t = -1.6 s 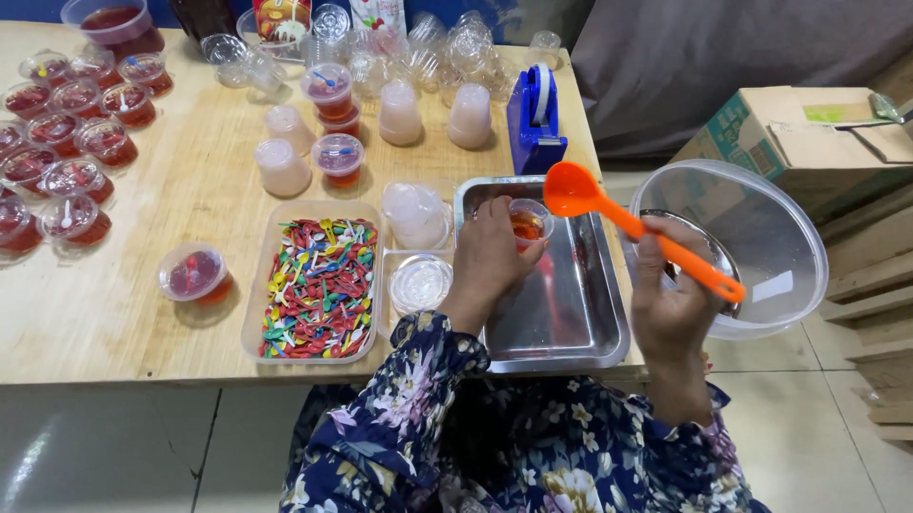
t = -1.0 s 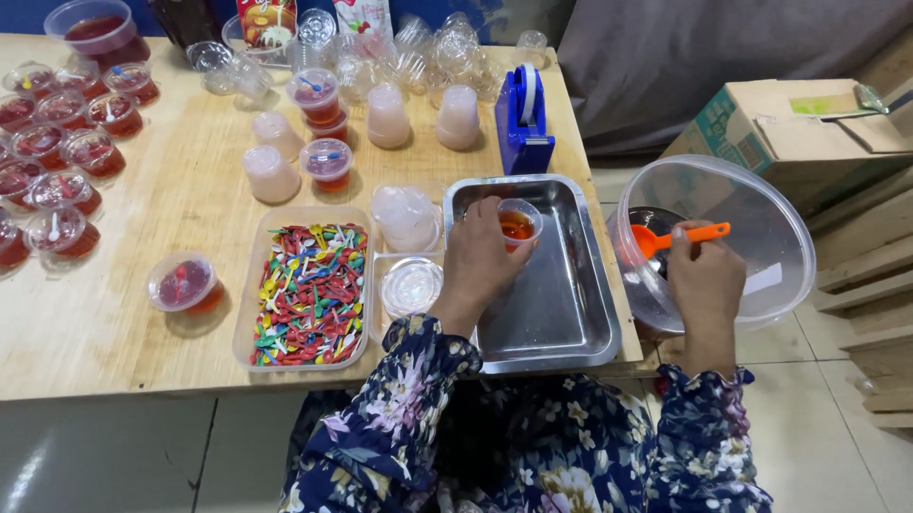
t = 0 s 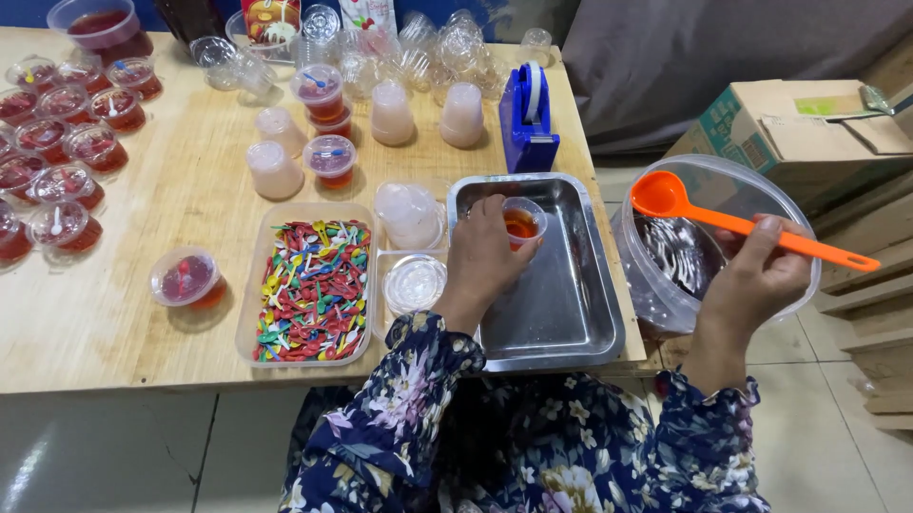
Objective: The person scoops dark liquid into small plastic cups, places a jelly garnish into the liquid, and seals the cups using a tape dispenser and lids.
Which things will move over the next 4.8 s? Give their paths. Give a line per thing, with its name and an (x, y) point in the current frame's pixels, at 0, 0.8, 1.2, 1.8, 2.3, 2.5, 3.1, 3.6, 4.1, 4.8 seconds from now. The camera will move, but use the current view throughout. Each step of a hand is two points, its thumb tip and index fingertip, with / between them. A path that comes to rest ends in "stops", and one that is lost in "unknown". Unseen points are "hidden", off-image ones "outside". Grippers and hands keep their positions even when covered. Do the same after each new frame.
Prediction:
orange plastic ladle: (736, 224) (575, 232) (715, 217) (675, 244) (715, 238) (717, 236) (738, 225) (634, 222) (594, 231) (596, 255)
right hand: (775, 218)/(757, 219) (575, 243)/(575, 231) (738, 222)/(734, 213) (678, 234)/(665, 254) (735, 229)/(724, 231) (743, 230)/(731, 232) (774, 221)/(758, 224) (651, 214)/(648, 209) (600, 238)/(601, 227) (600, 278)/(579, 265)

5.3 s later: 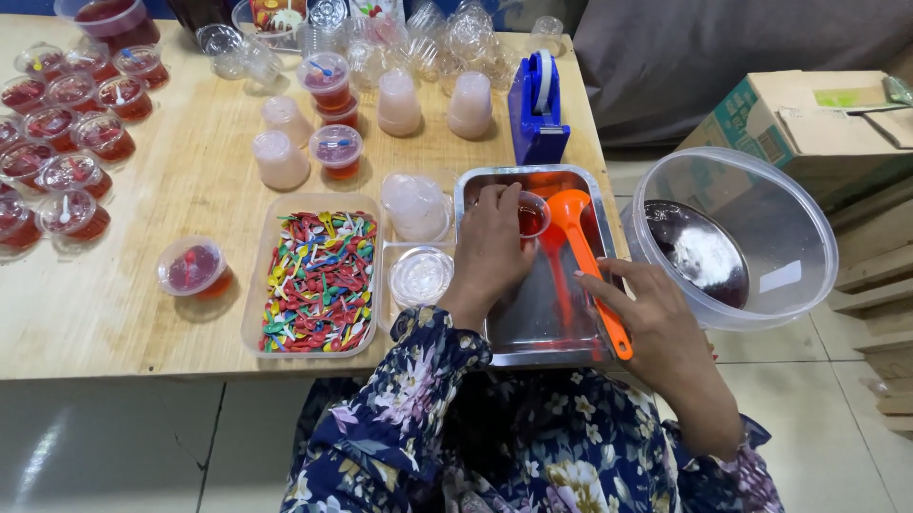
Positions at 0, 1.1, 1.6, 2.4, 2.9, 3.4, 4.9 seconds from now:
clear round plastic lid: (421, 276) (433, 283) (417, 281) (536, 207) (517, 211) stops
left hand: (530, 241)/(516, 187) (426, 263)/(430, 225) (387, 278)/(390, 249) (491, 217)/(486, 191) (502, 208)/(500, 187) (517, 221)/(502, 195) (517, 223)/(502, 197)
right hand: (589, 311)/(576, 280) (474, 294)/(456, 277) (436, 279)/(426, 262) (554, 204)/(550, 184) (534, 206)/(535, 189) (530, 210)/(531, 202) (523, 201)/(526, 195)

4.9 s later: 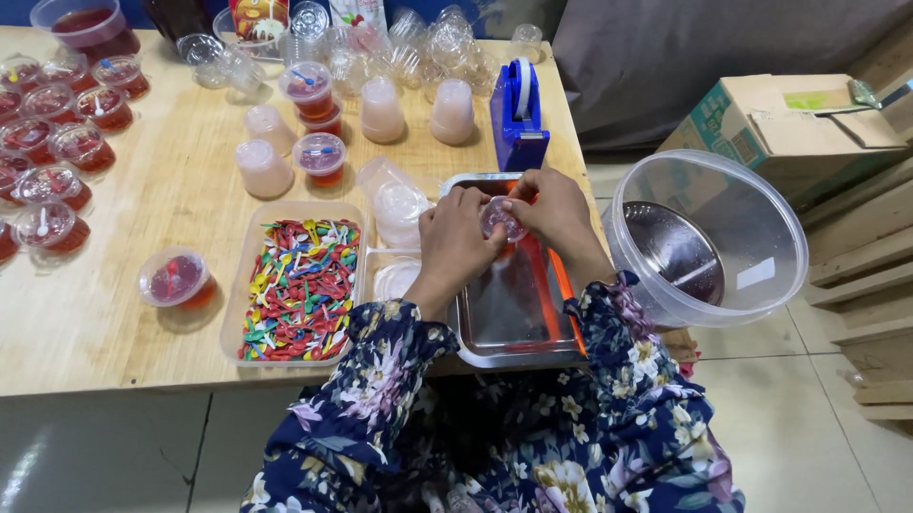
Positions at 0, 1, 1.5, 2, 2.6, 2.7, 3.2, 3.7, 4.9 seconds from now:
left hand: (502, 228)/(487, 203) (476, 207)/(476, 204) (511, 240)/(481, 200) (489, 230)/(490, 215) (479, 213)/(484, 200) (491, 212)/(484, 200) (494, 222)/(485, 212) (481, 212)/(484, 208) (484, 216)/(485, 209)
right hand: (507, 206)/(510, 200) (511, 208)/(523, 206) (503, 198)/(500, 188) (507, 200)/(505, 186) (526, 191)/(530, 192) (521, 189)/(525, 185) (507, 200)/(510, 194) (512, 212)/(515, 209) (509, 215)/(515, 214)

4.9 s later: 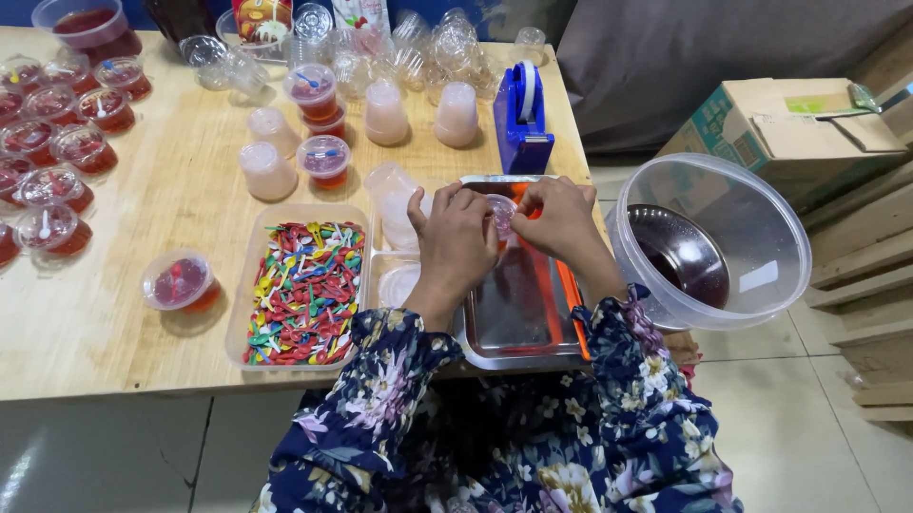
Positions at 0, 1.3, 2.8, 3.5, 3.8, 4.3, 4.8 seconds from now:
tiny red plastic spoon: hidden hidden hidden (488, 237) (501, 215) stops
left hand: (490, 220)/(490, 213) (479, 234)/(484, 227) (299, 335)/(294, 330) (479, 244)/(482, 242) (494, 219)/(492, 213) (484, 201)/(491, 196) (522, 133)/(525, 130)
right hand: (514, 219)/(520, 218) (519, 225)/(517, 219) (318, 336)/(320, 326) (498, 241)/(497, 234) (507, 220)/(509, 215) (551, 185)/(552, 174) (537, 126)/(539, 131)

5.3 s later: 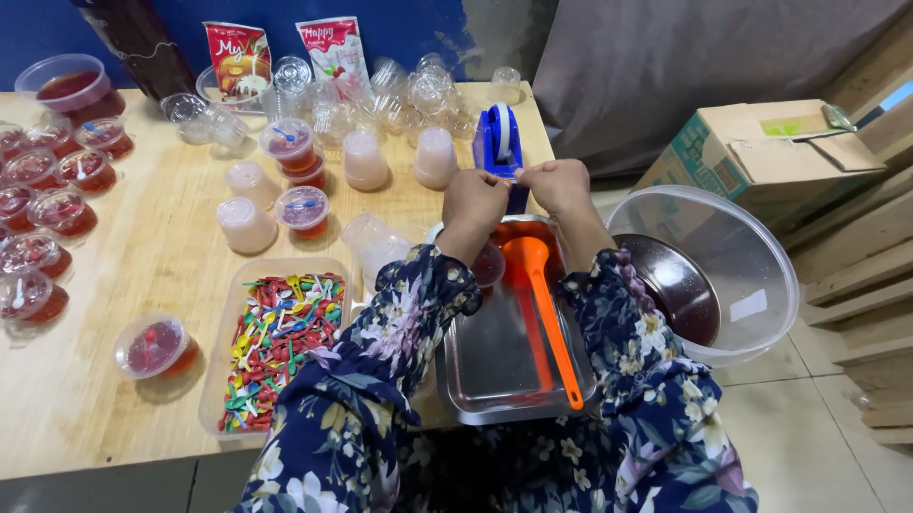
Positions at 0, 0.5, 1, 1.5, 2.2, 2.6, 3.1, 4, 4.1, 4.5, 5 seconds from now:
strip of clear tape: (509, 178) (511, 193) (515, 189) (484, 237) (467, 251) stops
left hand: (506, 187)/(512, 189) (503, 195)/(510, 200) (503, 192)/(510, 191) (484, 249)/(489, 249) (451, 269)/(453, 258) (454, 271)/(462, 271) (452, 279)/(462, 275) (457, 264)/(464, 251) (458, 264)/(464, 252) (454, 262)/(463, 260) (449, 266)/(462, 265)
right hand: (514, 177)/(523, 177) (511, 192)/(516, 195) (525, 198)/(526, 193) (483, 236)/(483, 236) (476, 250)/(476, 247) (475, 251)/(478, 249) (475, 250)/(477, 248) (475, 265)/(482, 258) (475, 266)/(483, 259) (477, 252)/(480, 245) (474, 250)/(479, 245)

